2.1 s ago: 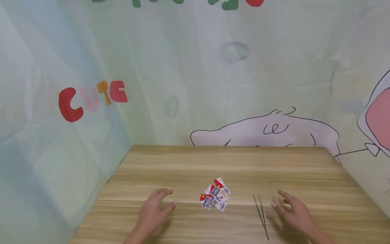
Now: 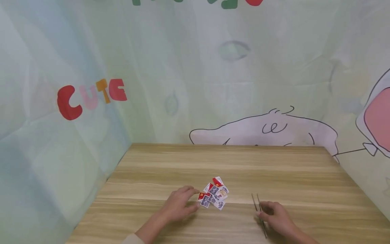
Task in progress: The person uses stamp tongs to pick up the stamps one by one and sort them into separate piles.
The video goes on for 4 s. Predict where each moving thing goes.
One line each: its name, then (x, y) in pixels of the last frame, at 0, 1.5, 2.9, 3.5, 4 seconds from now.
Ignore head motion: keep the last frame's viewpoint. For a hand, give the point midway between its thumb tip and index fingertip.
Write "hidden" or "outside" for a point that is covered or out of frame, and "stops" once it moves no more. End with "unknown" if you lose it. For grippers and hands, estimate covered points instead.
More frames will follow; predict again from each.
metal stamp tongs: (260, 216) (257, 210) (257, 206) (255, 202) (255, 199)
left hand: (192, 196) (208, 205) stops

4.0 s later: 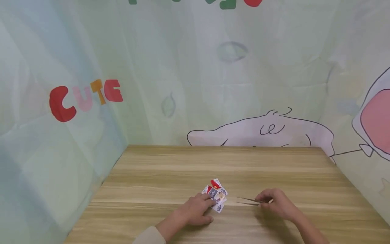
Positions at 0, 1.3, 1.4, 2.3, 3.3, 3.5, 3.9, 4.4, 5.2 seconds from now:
metal stamp tongs: (254, 201) (245, 197) (244, 197) (239, 197) (246, 196) (249, 194) (256, 192) (267, 188) (276, 182)
cream illustrated stamp: (221, 195) (221, 195) (221, 195) (221, 195) (226, 195) (229, 194) (237, 189) (246, 183) (257, 176)
left hand: (207, 209) (207, 209) (207, 209) (207, 209) (204, 207) (202, 205) (200, 204) (202, 202) (204, 202)
right hand: (248, 201) (239, 197) (239, 196) (234, 195) (242, 196) (245, 195) (251, 193) (261, 188) (271, 183)

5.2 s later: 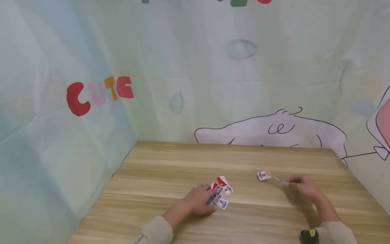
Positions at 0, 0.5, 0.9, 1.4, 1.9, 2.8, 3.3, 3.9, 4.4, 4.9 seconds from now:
metal stamp tongs: (283, 182) (283, 178) (283, 175) (284, 173) (283, 173) (272, 179) (264, 181) (253, 184) (247, 186) (240, 187)
right hand: (278, 183) (279, 179) (277, 177) (278, 175) (278, 176) (266, 180) (259, 183) (248, 185) (242, 186) (235, 187)

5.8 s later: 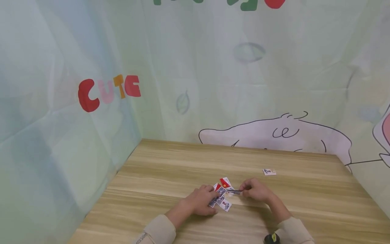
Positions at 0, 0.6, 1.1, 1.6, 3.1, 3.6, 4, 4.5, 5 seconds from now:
metal stamp tongs: (239, 192) (239, 192) (241, 192) (245, 189) (250, 176) stops
small blue-gray stamp: (221, 192) (221, 192) (222, 191) (228, 187) (235, 171) stops
left hand: (211, 201) (211, 201) (208, 198) (210, 197) (217, 191) stops
right hand: (233, 191) (233, 191) (235, 191) (240, 190) (245, 177) (242, 174) (241, 174) (242, 174) (244, 176)

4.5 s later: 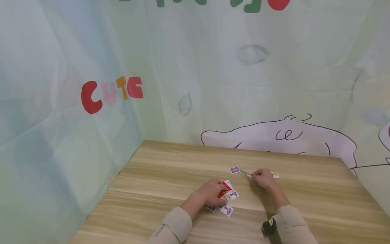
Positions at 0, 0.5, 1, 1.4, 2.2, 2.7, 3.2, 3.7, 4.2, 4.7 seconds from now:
metal stamp tongs: (250, 175) (252, 176) (253, 183) (250, 187) (245, 188) (245, 189) (245, 189) (244, 190) (239, 185) (233, 181)
red and white stamp: (227, 185) (227, 185) (227, 185) (227, 185) (227, 185) (226, 183) (228, 183) (226, 182) (222, 178) (217, 173)
left hand: (219, 195) (218, 195) (218, 194) (218, 195) (219, 195) (218, 195) (217, 193) (212, 198) (209, 208) (211, 213)
right hand: (244, 177) (247, 179) (247, 185) (244, 188) (240, 189) (240, 190) (241, 190) (239, 189) (234, 185) (229, 181)

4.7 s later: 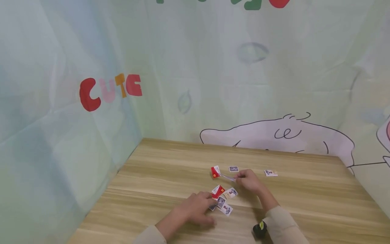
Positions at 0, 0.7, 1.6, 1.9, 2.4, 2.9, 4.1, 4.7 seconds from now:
metal stamp tongs: (232, 180) (227, 176) (222, 175) (222, 175) (225, 175) (231, 179) (239, 194) (240, 198)
red and white stamp: (216, 171) (210, 169) (206, 167) stops
left hand: (210, 211) (213, 216) (213, 217) (213, 219) (214, 219) (214, 220) (213, 216) (213, 216)
right hand: (228, 179) (221, 176) (216, 174) (216, 174) (220, 176) (225, 179) (235, 193) (235, 196)

